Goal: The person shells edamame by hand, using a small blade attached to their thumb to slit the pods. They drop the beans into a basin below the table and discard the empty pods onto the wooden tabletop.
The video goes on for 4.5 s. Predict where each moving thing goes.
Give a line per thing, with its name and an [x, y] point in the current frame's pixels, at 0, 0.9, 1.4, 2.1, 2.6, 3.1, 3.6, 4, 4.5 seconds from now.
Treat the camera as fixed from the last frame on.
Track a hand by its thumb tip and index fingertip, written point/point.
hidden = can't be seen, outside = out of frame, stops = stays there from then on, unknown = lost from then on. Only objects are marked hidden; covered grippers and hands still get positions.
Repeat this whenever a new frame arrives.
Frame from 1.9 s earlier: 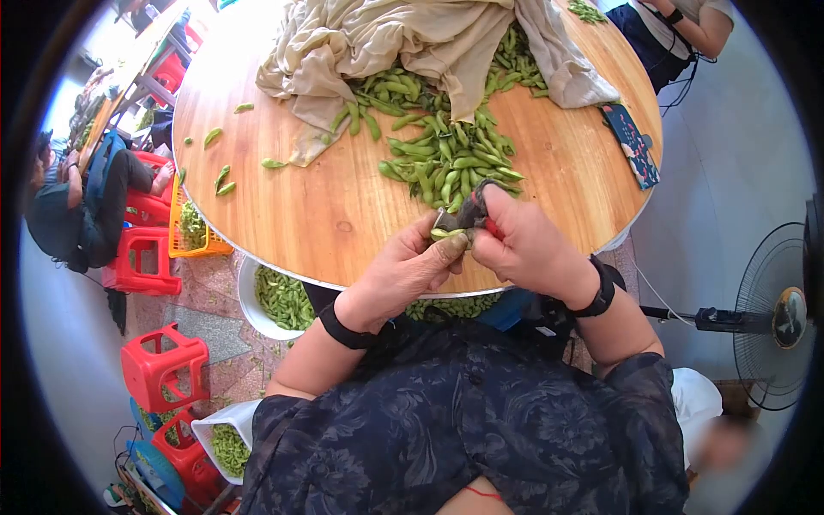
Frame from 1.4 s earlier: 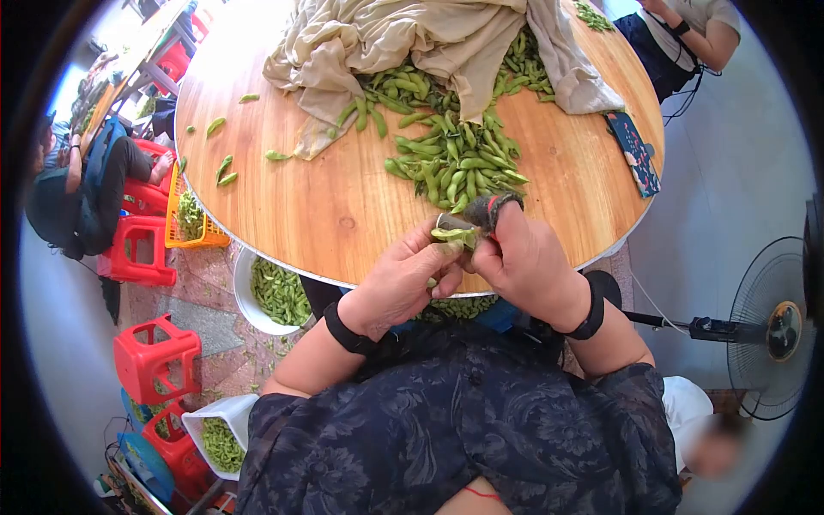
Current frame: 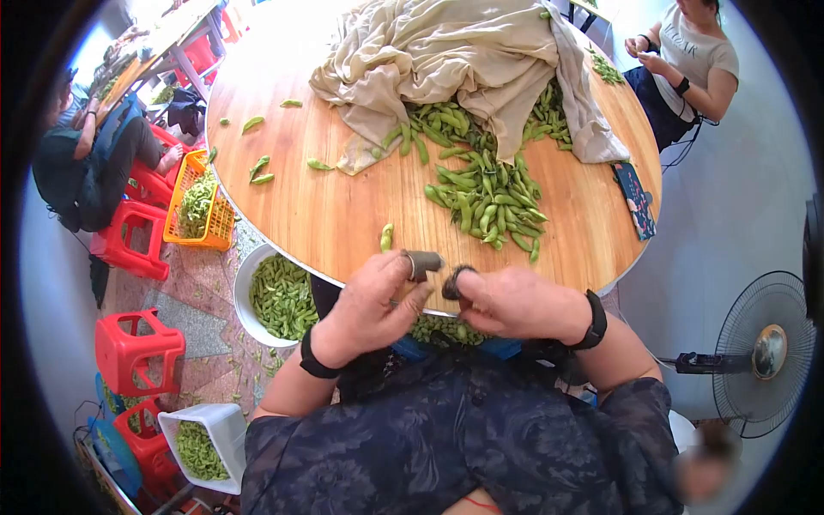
small red-handled blade tool: hidden [509, 254] [497, 280] [507, 297] [515, 309] [494, 338] [529, 315] [557, 294] [542, 317]
yellowish-green edamame pod: [386, 237] [340, 219] stops
green edamame pod: hidden [456, 237] [475, 283] [474, 314] [488, 326] [461, 340] [396, 281] [343, 230] [343, 230]
green edamame pod: hidden hidden [537, 251] [537, 251] [537, 251] [537, 251] [524, 271] [512, 288] [504, 297]
left hand: [423, 287]/[431, 273] [455, 251]/[465, 259] [468, 290]/[455, 295] [476, 306]/[487, 315] [471, 337]/[466, 334] [458, 352]/[452, 346] [395, 249]/[392, 228] [512, 302]/[504, 298] [502, 309]/[485, 312]
right hand: [473, 306]/[471, 296] [488, 232]/[483, 210] [493, 287]/[491, 272] [494, 318]/[498, 304] [500, 321]/[497, 317] [484, 348]/[488, 325] [539, 249]/[550, 232] [536, 273]/[537, 249] [527, 301]/[519, 300]

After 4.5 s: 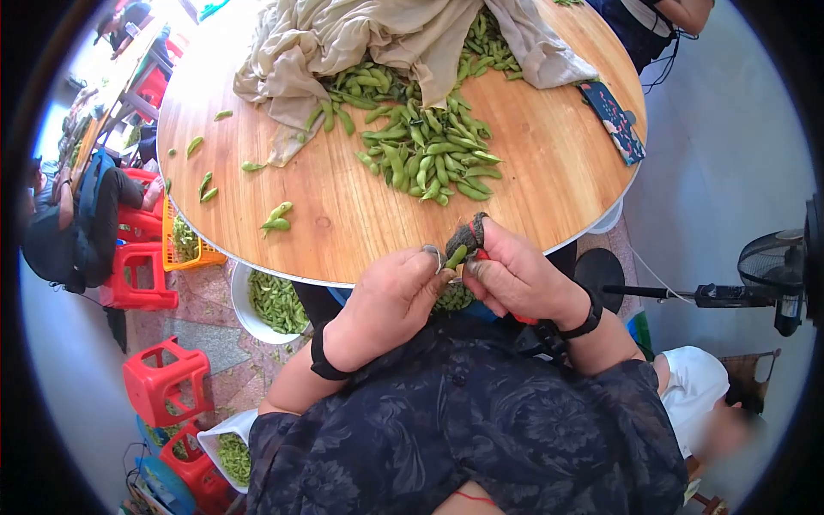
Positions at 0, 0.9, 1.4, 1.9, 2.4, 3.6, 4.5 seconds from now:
small red-handled blade tool: [496, 277] [488, 307] [479, 313] [463, 291] hidden [470, 290] hidden
green edamame pod: [456, 257] [448, 281] [437, 274] [427, 299] hidden [442, 319] [326, 298]
left hand: [447, 274]/[426, 282] [435, 283]/[441, 311] [426, 276]/[422, 303] [421, 295]/[421, 317] [420, 301]/[424, 324] [430, 323]/[421, 322] [318, 306]/[306, 320]
right hand: [473, 261]/[464, 261] [459, 282]/[445, 284] [447, 278]/[437, 280] [443, 300]/[444, 282] [443, 304]/[449, 287] [454, 304]/[447, 285] [448, 304]/[454, 282]

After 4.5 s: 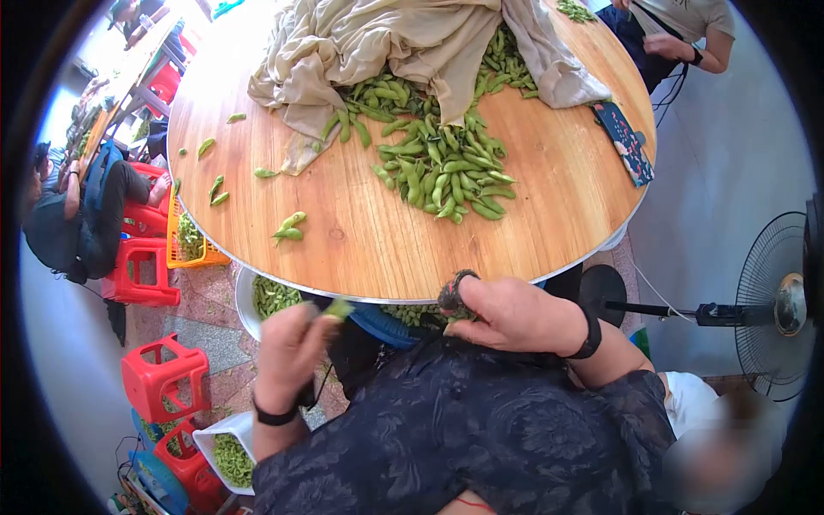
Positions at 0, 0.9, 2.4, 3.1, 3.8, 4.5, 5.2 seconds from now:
small red-handled blade tool: hidden [499, 285] [481, 325] [467, 314] hidden hidden [492, 288]
green edamame pod: hidden [441, 254] [447, 285] [429, 321] [429, 340] hidden hidden
left hand: [330, 319]/[317, 332] [437, 259]/[460, 269] [447, 305]/[423, 310] [423, 320]/[411, 348] [427, 341]/[427, 354] [266, 317]/[264, 315] [443, 289]/[445, 295]
right hand: [460, 322]/[466, 301] [475, 275]/[464, 253] [455, 285]/[444, 292] [448, 316]/[456, 301] [446, 337]/[458, 321] [455, 226]/[462, 212] [475, 274]/[468, 256]

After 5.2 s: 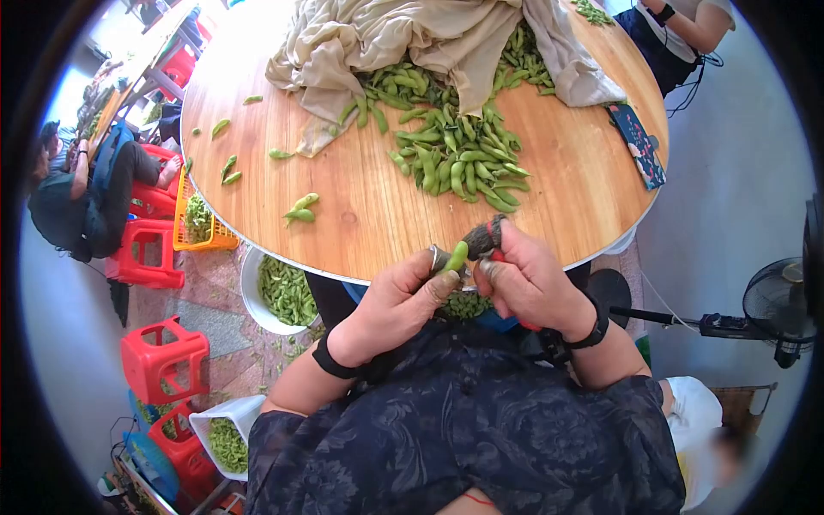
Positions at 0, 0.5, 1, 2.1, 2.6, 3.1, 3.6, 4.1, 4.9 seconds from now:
small red-handled blade tool: [505, 277] [499, 307] [500, 315] [502, 324] [493, 315] [505, 313] [486, 285] hidden hidden
green edamame pod: [456, 257] [455, 277] [454, 287] [458, 290] [454, 286] [455, 287] [460, 298] [464, 304] [467, 309]
left hand: [455, 275]/[456, 282] [451, 299]/[429, 300] [447, 310]/[418, 311] [447, 300]/[455, 330] [455, 307]/[427, 303] [450, 296]/[451, 310] [452, 305]/[452, 302] [460, 311]/[469, 305] [451, 309]/[470, 309]
right hand: [488, 262]/[482, 243] [471, 281]/[466, 282] [466, 290]/[454, 288] [472, 290]/[458, 295] [464, 287]/[460, 288] [469, 290]/[463, 292] [475, 283]/[487, 281] [476, 305]/[493, 295] [485, 314]/[491, 297]

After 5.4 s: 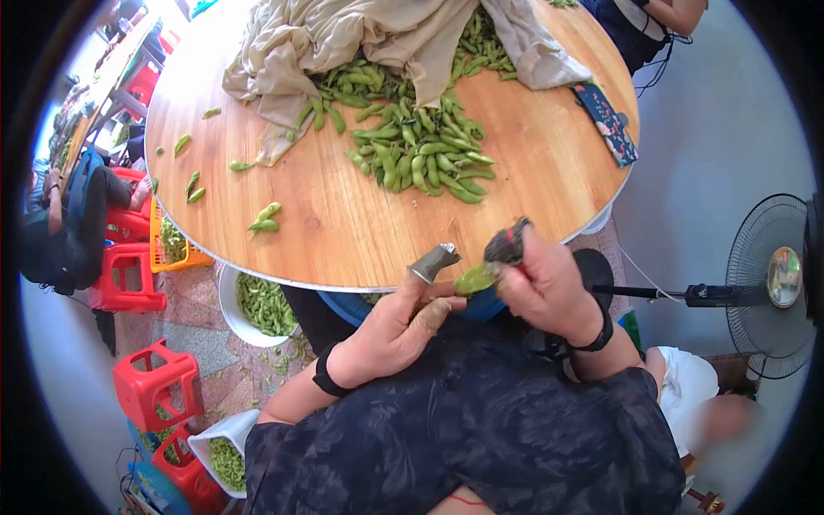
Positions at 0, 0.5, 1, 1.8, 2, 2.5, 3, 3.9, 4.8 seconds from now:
small red-handled blade tool: hidden hidden [502, 214] [481, 284] [478, 293] [477, 311] [455, 290] hidden [452, 210]
green edamame pod: [475, 279] [361, 294] hidden hidden hidden hidden hidden hidden hidden
green edamame pod: hidden [463, 192] [462, 201] [437, 266] [437, 274] [433, 275] [422, 288] [200, 192] [196, 191]
left hand: [445, 306]/[450, 256] [359, 302]/[370, 273] [351, 280]/[348, 233] [429, 288]/[406, 294] [427, 293]/[403, 299] [432, 293]/[412, 291] [418, 293]/[392, 312] [243, 256]/[242, 233] [395, 266]/[406, 237]
right hand: [495, 270]/[501, 257] [475, 205]/[484, 184] [476, 204]/[480, 181] [457, 271]/[451, 269] [454, 274]/[450, 273] [440, 269]/[431, 277] [432, 291]/[437, 271] [434, 190]/[442, 169] [426, 215]/[420, 182]

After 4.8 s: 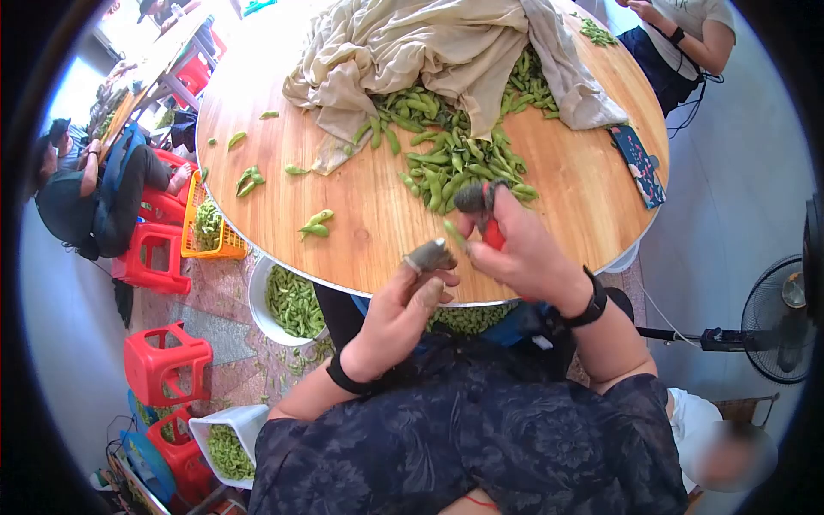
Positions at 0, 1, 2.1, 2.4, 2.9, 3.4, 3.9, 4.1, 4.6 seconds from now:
small red-handled blade tool: [494, 237] [505, 323] [492, 320] [489, 319] hidden hidden hidden [500, 258] [481, 276]
green edamame pod: [455, 233] [471, 298] [459, 315] [455, 325] [289, 249] stops
green edamame pod: hidden [470, 216] [470, 216] [470, 216] [470, 216] [461, 234] [451, 253] [447, 261] [458, 278]
left hand: [438, 281]/[451, 256] [456, 318]/[448, 315] [448, 324]/[423, 336] [446, 327]/[422, 340] [288, 288]/[278, 270] [426, 269]/[429, 262] [437, 257]/[448, 276] [437, 261]/[451, 269] [449, 286]/[440, 285]
right hand: [471, 239]/[468, 209] [478, 301]/[476, 293] [474, 320]/[484, 309] [469, 326]/[481, 308] [481, 217]/[482, 202] [475, 217]/[480, 205] [463, 277]/[453, 263] [479, 258]/[477, 242] [473, 282]/[471, 266]

